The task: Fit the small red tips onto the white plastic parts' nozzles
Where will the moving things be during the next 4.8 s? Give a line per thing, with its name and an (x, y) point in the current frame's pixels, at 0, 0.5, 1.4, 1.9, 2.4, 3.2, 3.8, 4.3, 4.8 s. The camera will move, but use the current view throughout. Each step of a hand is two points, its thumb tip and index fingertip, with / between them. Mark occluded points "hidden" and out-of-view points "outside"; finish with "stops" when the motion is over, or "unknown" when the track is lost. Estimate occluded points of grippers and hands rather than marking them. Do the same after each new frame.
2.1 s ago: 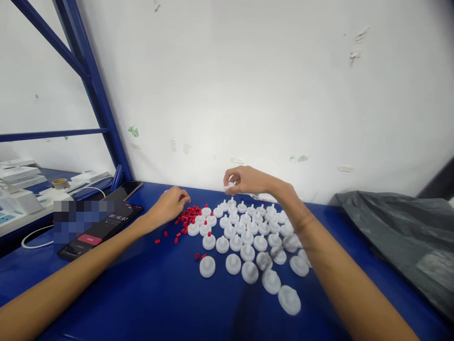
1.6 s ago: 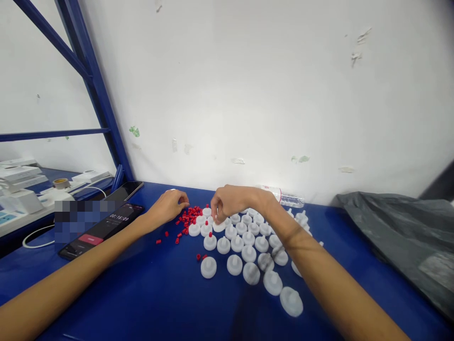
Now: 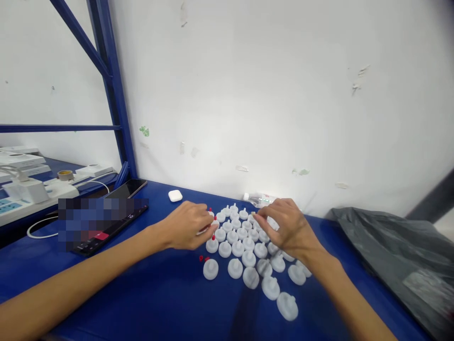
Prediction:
white plastic nozzle cap: (212, 245) (220, 233) (289, 199) (272, 220) (271, 229) hidden hidden hidden hidden
white plastic nozzle cap: (210, 233) (210, 233) (210, 233) (210, 233) (210, 233) (210, 230) (229, 237) (230, 232) (268, 206)
left hand: (214, 225)/(201, 233) (216, 225)/(211, 232) (195, 183)/(185, 199) (191, 203)/(192, 207) (187, 207)/(189, 208) (214, 226)/(204, 228) (223, 233)/(222, 237) (225, 225)/(214, 240) (190, 199)/(184, 206)
right hand: (256, 216)/(258, 221) (232, 235)/(229, 215) (283, 202)/(283, 194) (270, 215)/(270, 216) (272, 230)/(272, 236) (253, 222)/(262, 238) (225, 245)/(224, 234) (225, 240)/(224, 223) (264, 210)/(266, 201)

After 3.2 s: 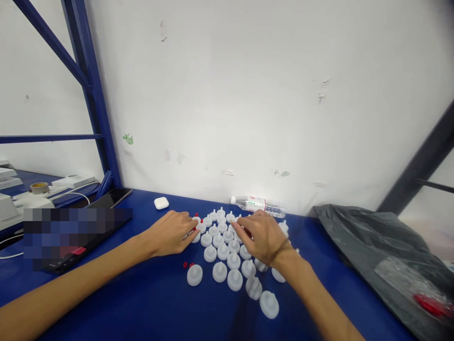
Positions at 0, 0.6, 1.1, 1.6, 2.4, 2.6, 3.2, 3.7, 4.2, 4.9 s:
white plastic nozzle cap: (195, 236) (211, 241) (211, 235) (249, 208) (216, 235) (210, 235) hidden hidden hidden hidden
white plastic nozzle cap: hidden hidden hidden (190, 228) hidden hidden hidden hidden (196, 228) (210, 232)
left hand: (199, 231)/(190, 234) (206, 237)/(205, 242) (207, 229)/(197, 245) (176, 206)/(170, 213) (207, 238)/(211, 234) (204, 228)/(208, 230) (200, 233)/(199, 235) (197, 230)/(189, 234) (197, 218)/(189, 226) (206, 223)/(193, 240)
right hand: (235, 224)/(245, 240) (206, 249)/(208, 238) (208, 244)/(207, 228) (247, 212)/(249, 203) (213, 245)/(212, 217) (213, 243)/(212, 214) (220, 237)/(211, 221) (220, 238)/(211, 226) (211, 245)/(209, 225) (209, 238)/(207, 223)

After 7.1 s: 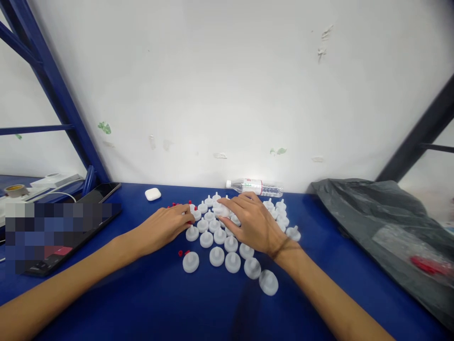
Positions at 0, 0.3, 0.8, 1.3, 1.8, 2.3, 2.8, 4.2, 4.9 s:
white plastic nozzle cap: (221, 209) (220, 211) (220, 212) (220, 214) (211, 220) hidden hidden hidden hidden
white plastic nozzle cap: (184, 217) (184, 217) (184, 217) (184, 217) (183, 218) (183, 220) (184, 216) (209, 224) (239, 204)
left hand: (189, 223)/(194, 225) (186, 223)/(188, 225) (174, 209)/(169, 215) (168, 205)/(157, 213) (198, 223)/(203, 213) (181, 215)/(169, 226) (187, 205)/(186, 206) (198, 226)/(194, 235) (176, 203)/(176, 205)
right hand: (221, 218)/(218, 202) (220, 219)/(217, 203) (220, 219)/(217, 204) (220, 220)/(215, 205) (208, 229)/(203, 201) (215, 219)/(206, 200) (216, 219)/(204, 206) (202, 232)/(200, 208) (234, 204)/(231, 201)

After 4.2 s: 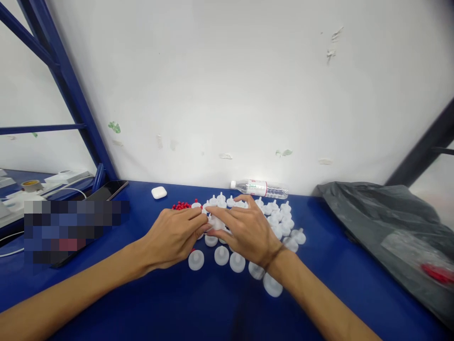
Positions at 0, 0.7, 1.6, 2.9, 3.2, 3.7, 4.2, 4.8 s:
white plastic nozzle cap: (215, 223) (244, 205) (213, 214) hidden hidden hidden hidden hidden
left hand: (205, 224)/(200, 234) (182, 202)/(183, 204) (200, 210)/(206, 210) (194, 206)/(196, 207) (199, 214)/(208, 208) (204, 215)/(207, 211) (205, 224)/(203, 229) (206, 216)/(198, 230)
right hand: (208, 231)/(207, 207) (239, 204)/(236, 201) (216, 225)/(208, 206) (221, 221)/(208, 208) (220, 222)/(208, 210) (213, 225)/(211, 201) (210, 230)/(210, 214) (211, 226)/(212, 211)

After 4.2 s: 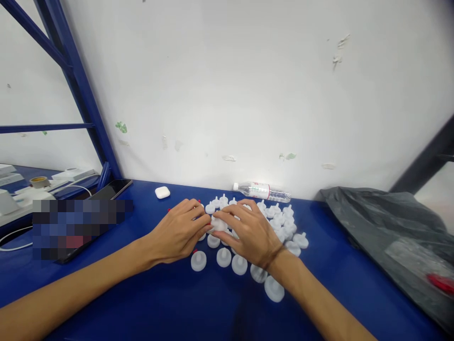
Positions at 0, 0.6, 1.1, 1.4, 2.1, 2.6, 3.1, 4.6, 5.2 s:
white plastic nozzle cap: (219, 224) (216, 222) (261, 192) (246, 202) (223, 217) hidden hidden hidden hidden
left hand: (208, 225)/(207, 230) (210, 217)/(201, 231) (192, 193)/(181, 212) (186, 197)/(185, 203) (211, 217)/(215, 211) (202, 205)/(202, 207) (199, 207)/(204, 205) (197, 198)/(186, 214) (208, 218)/(213, 208)
right hand: (214, 231)/(214, 215) (215, 227)/(215, 213) (255, 196)/(254, 186) (244, 204)/(241, 192) (221, 227)/(231, 222) (226, 223)/(233, 220) (225, 224)/(229, 225) (260, 195)/(262, 183) (232, 216)/(232, 199)

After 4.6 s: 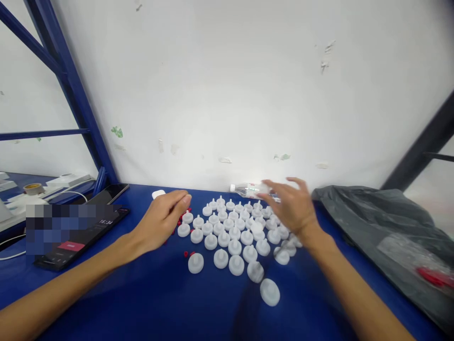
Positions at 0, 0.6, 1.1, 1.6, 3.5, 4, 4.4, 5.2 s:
white plastic nozzle cap: hidden (207, 211) (204, 201) (197, 211) hidden hidden hidden hidden
left hand: (193, 200)/(183, 217) (204, 220)/(209, 209) (197, 204)/(203, 201) (187, 208)/(203, 207) unknown
right hand: (255, 196)/(257, 184) (228, 218)/(227, 200) (220, 221)/(218, 199) (223, 219)/(217, 203) unknown

